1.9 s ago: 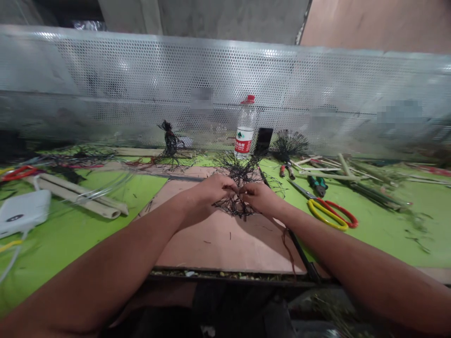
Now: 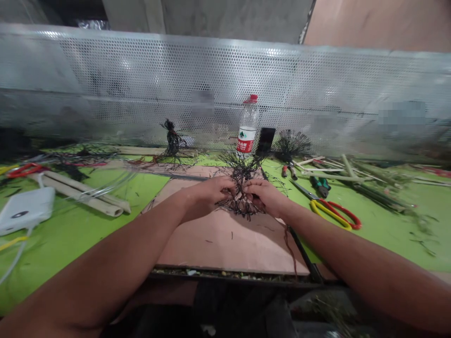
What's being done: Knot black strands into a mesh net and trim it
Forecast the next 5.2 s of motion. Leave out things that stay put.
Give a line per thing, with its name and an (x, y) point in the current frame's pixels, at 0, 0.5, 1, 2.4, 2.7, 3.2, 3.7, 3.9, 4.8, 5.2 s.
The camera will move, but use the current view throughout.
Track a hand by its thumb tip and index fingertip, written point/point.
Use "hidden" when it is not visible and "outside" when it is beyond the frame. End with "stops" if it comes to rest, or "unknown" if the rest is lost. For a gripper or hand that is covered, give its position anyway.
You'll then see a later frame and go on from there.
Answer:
left hand: (230, 197)/(232, 199) (229, 196)/(232, 199) (237, 191)/(242, 193) (243, 184)/(247, 186) (242, 184)/(246, 187) (244, 182)/(243, 185) (246, 186)/(245, 188) (242, 181)/(241, 184) (238, 192)/(236, 197) (237, 194)/(237, 199)
right hand: (245, 191)/(247, 191) (245, 188)/(246, 192) (244, 189)/(246, 193) (251, 187)/(252, 188) (247, 188)/(249, 191) (246, 189)/(250, 195) (246, 190)/(253, 196) (248, 182)/(254, 190) (248, 194)/(251, 198) (248, 194)/(244, 195)

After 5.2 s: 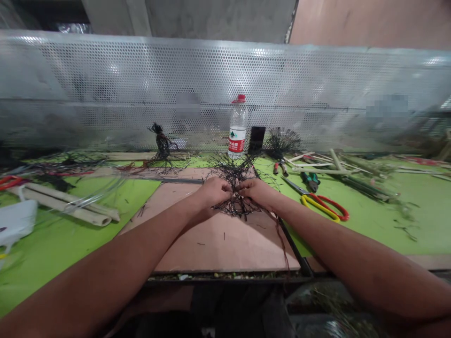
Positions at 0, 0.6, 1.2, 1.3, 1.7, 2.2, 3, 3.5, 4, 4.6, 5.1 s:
left hand: (229, 195)/(229, 199) (231, 197)/(232, 199) (233, 197)/(234, 197) (232, 196)/(233, 197) (232, 197)/(232, 195) (233, 198)/(233, 197) (238, 198)/(236, 198) (236, 197)/(230, 200) (233, 197)/(230, 199) (226, 201)/(222, 203) (228, 193)/(226, 194)
right hand: (240, 194)/(236, 195) (241, 196)/(234, 195) (241, 196)/(243, 200) (242, 195)/(244, 199) (243, 198)/(237, 198) (243, 200)/(238, 204) (244, 196)/(246, 199) (245, 201)/(241, 199) (249, 202)/(243, 203) (247, 203)/(241, 204) (249, 197)/(245, 196)

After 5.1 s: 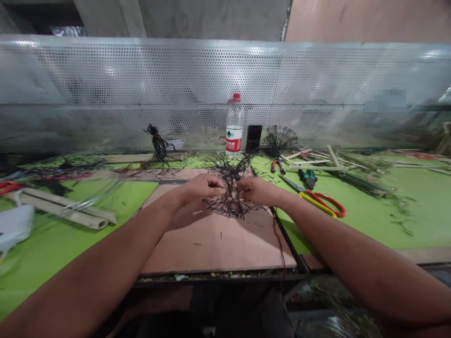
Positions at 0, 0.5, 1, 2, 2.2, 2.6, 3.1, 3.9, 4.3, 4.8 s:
left hand: (224, 192)/(222, 194) (235, 192)/(232, 195) (229, 189)/(228, 194) (227, 200)/(224, 204) (223, 202)/(221, 205) (220, 200)/(224, 202) (228, 207)/(236, 200) (228, 203)/(237, 206) (229, 199)/(234, 204) (225, 199)/(233, 204)
right hand: (246, 196)/(241, 195) (241, 196)/(239, 197) (238, 198)/(237, 201) (240, 199)/(238, 203) (239, 199)/(236, 204) (240, 207)/(233, 209) (243, 207)/(236, 209) (241, 208)/(236, 210) (241, 203)/(240, 207) (251, 219)/(243, 223)

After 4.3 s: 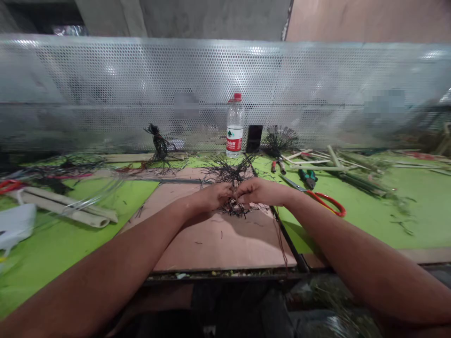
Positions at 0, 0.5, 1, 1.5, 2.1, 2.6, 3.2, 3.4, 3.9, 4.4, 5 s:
left hand: (230, 199)/(235, 203) (226, 198)/(233, 204) (225, 192)/(234, 188) (227, 201)/(230, 204) (232, 203)/(234, 201) (234, 204)/(233, 205) (231, 201)/(230, 205) (228, 202)/(228, 205) (210, 208)/(212, 210) (215, 218)/(218, 220) (235, 202)/(236, 206)
right hand: (242, 202)/(241, 206) (252, 219)/(244, 222) (241, 199)/(244, 201) (246, 208)/(250, 210) (245, 209)/(251, 212) (245, 209)/(249, 212) (239, 210)/(247, 212) (240, 209)/(250, 211) (251, 207)/(253, 209) (246, 209)/(249, 213) (238, 209)/(244, 210)

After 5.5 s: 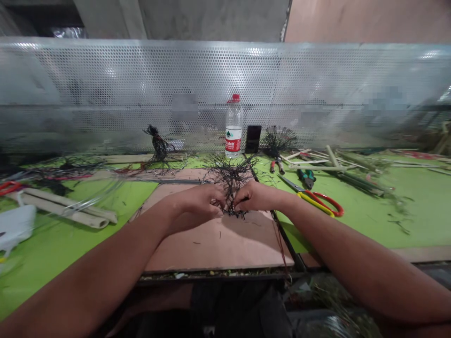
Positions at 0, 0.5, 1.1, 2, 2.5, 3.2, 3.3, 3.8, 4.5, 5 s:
black knotted strand net: (231, 185) (231, 184) (236, 174) (240, 174) (239, 175) (234, 181) (233, 181) (232, 185) stops
left hand: (220, 213)/(224, 210) (216, 209)/(216, 210) (220, 192)/(216, 197) (232, 198)/(233, 192) (226, 196)/(225, 198) (212, 213)/(214, 216) (211, 213)/(213, 216) (214, 218)/(214, 220) (216, 214)/(221, 216) (218, 215)/(218, 215)
right hand: (238, 209)/(233, 212) (242, 202)/(241, 206) (236, 190)/(243, 194) (240, 194)/(242, 198) (239, 191)/(246, 194) (232, 195)/(230, 196) (230, 203)/(227, 196) (236, 200)/(234, 199) (238, 218)/(231, 211) (245, 213)/(239, 208)

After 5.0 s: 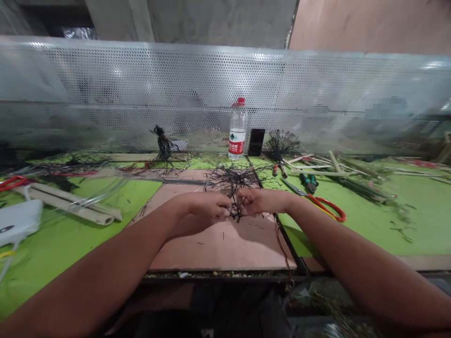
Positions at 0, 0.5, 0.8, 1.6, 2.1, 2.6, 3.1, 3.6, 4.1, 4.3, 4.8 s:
left hand: (222, 216)/(222, 216) (226, 207)/(224, 209) (226, 206)/(225, 208) (236, 208)/(232, 210) (236, 207)/(231, 208) (235, 203)/(235, 204) (240, 205)/(237, 207) (241, 206)/(236, 209) (239, 208)/(234, 212) (239, 206)/(237, 209) (238, 209)/(237, 209)
right hand: (249, 215)/(243, 210) (240, 215)/(238, 210) (236, 205)/(234, 209) (236, 201)/(239, 204) (241, 216)/(238, 204) (239, 217)/(238, 213) (249, 213)/(238, 210) (242, 200)/(234, 196) (240, 197)/(234, 195) (241, 192)/(236, 193) (244, 203)/(241, 208)

